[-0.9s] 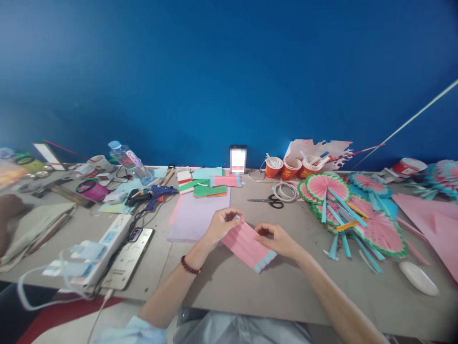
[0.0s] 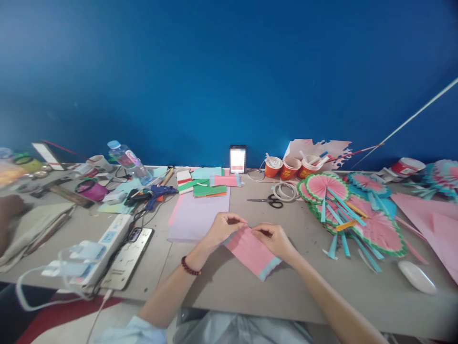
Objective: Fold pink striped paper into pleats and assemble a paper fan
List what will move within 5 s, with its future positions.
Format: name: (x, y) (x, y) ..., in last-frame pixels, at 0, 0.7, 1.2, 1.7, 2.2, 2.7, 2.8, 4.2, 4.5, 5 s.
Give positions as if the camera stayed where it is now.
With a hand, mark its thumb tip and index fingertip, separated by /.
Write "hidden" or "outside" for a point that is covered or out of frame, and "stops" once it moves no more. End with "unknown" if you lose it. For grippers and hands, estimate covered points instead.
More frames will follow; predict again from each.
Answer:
pink pleated paper with blue edges: (252, 250) (255, 252) (254, 249) (256, 251) (252, 248) (246, 229) (247, 230) (250, 229) (251, 219) (258, 210)
left hand: (247, 225)/(246, 224) (250, 228)/(247, 208) (250, 226)/(247, 228) (251, 227)/(250, 228) (248, 222)/(246, 223) (232, 209)/(230, 209) (234, 210)/(231, 209) (232, 209)/(234, 205) (237, 216)/(242, 210) (252, 229)/(253, 217)
right hand: (253, 231)/(251, 236) (253, 231)/(252, 233) (256, 227)/(253, 224) (257, 227)/(255, 227) (254, 229)/(255, 223) (264, 220)/(263, 219) (265, 220)/(264, 218) (270, 217)/(270, 212) (271, 214)/(271, 211) (260, 228)/(255, 220)

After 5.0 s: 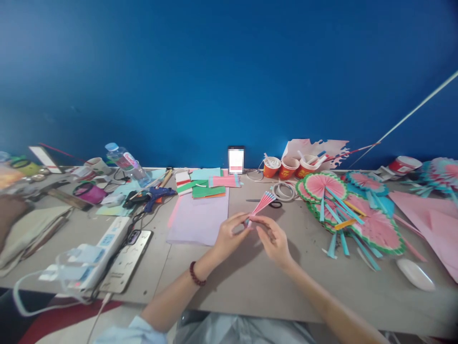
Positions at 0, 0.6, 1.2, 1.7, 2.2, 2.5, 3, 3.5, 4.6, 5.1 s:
pink pleated paper with blue edges: (256, 210) (254, 215) (252, 212) (249, 214) stops
left hand: (251, 229)/(251, 217) (245, 225)/(252, 221) (237, 222)/(245, 219) (240, 227)/(242, 226) (240, 221)/(242, 222) (241, 220)/(242, 222) (241, 221)/(243, 221) (241, 220)/(242, 221) (242, 222)/(242, 223) (251, 225)/(253, 222)
right hand: (259, 229)/(254, 220) (274, 215)/(265, 206) (274, 216)/(267, 216) (268, 224)/(265, 227) (267, 221)/(264, 223) (266, 220)/(264, 223) (265, 222)/(263, 222) (266, 219)/(264, 222) (266, 219)/(264, 221) (261, 218)/(260, 219)

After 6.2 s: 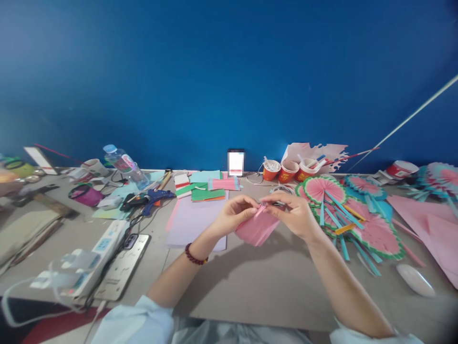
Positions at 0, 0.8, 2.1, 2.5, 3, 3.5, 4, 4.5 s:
pink pleated paper with blue edges: (258, 225) (255, 215) (258, 218) (260, 218) (255, 225) (253, 219) stops

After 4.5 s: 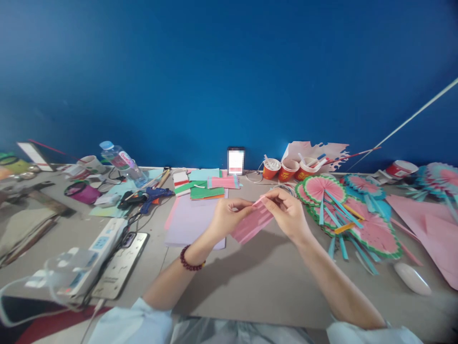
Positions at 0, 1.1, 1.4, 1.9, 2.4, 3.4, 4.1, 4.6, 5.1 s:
pink pleated paper with blue edges: (252, 221) (253, 209) (252, 217) (255, 213) (254, 216) (256, 207) (254, 210) stops
left hand: (256, 207)/(257, 209) (254, 208)/(256, 209) (256, 209)/(256, 208) (254, 209)/(256, 209) (254, 209)/(257, 209) (250, 206)/(253, 208) (248, 206)/(251, 207) (245, 206)/(251, 208) (250, 207)/(253, 205)
right hand: (264, 199)/(264, 201) (262, 202)/(262, 206) (263, 201)/(263, 204) (262, 201)/(262, 204) (263, 201)/(262, 205) (257, 207)/(255, 204) (261, 203)/(258, 204) stops

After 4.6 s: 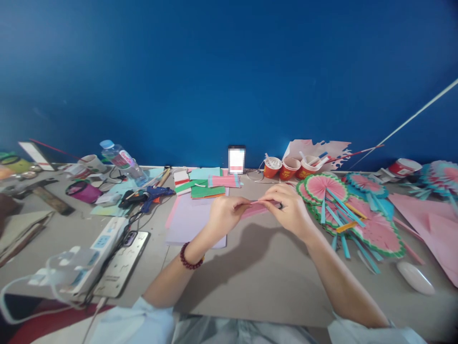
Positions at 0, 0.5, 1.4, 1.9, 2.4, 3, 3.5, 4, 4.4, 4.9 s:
left hand: (246, 204)/(252, 206) (251, 205)/(254, 203) (250, 206)/(254, 209) (249, 204)/(251, 199) (249, 202)/(250, 201) (250, 201)/(250, 200) (249, 202)/(249, 200) (250, 202)/(252, 191) (252, 202)/(248, 190) (247, 202)/(250, 200)

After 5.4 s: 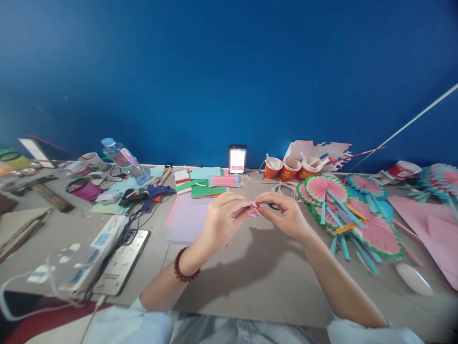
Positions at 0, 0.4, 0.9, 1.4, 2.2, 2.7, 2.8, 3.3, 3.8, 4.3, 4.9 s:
pink pleated paper with blue edges: (248, 210) (252, 221) (254, 223) (250, 220) (249, 228) (248, 225) (248, 226) (249, 222) (252, 216) (255, 223) (251, 223)
right hand: (259, 207)/(255, 207) (262, 210)/(257, 212) (265, 205)/(259, 206) (263, 206)/(259, 204) (263, 205)/(254, 201) (260, 208)/(254, 203) (260, 209)/(255, 203) (261, 206)/(257, 200) (266, 205)/(261, 203) (267, 205)/(266, 203) (264, 209)/(264, 206)

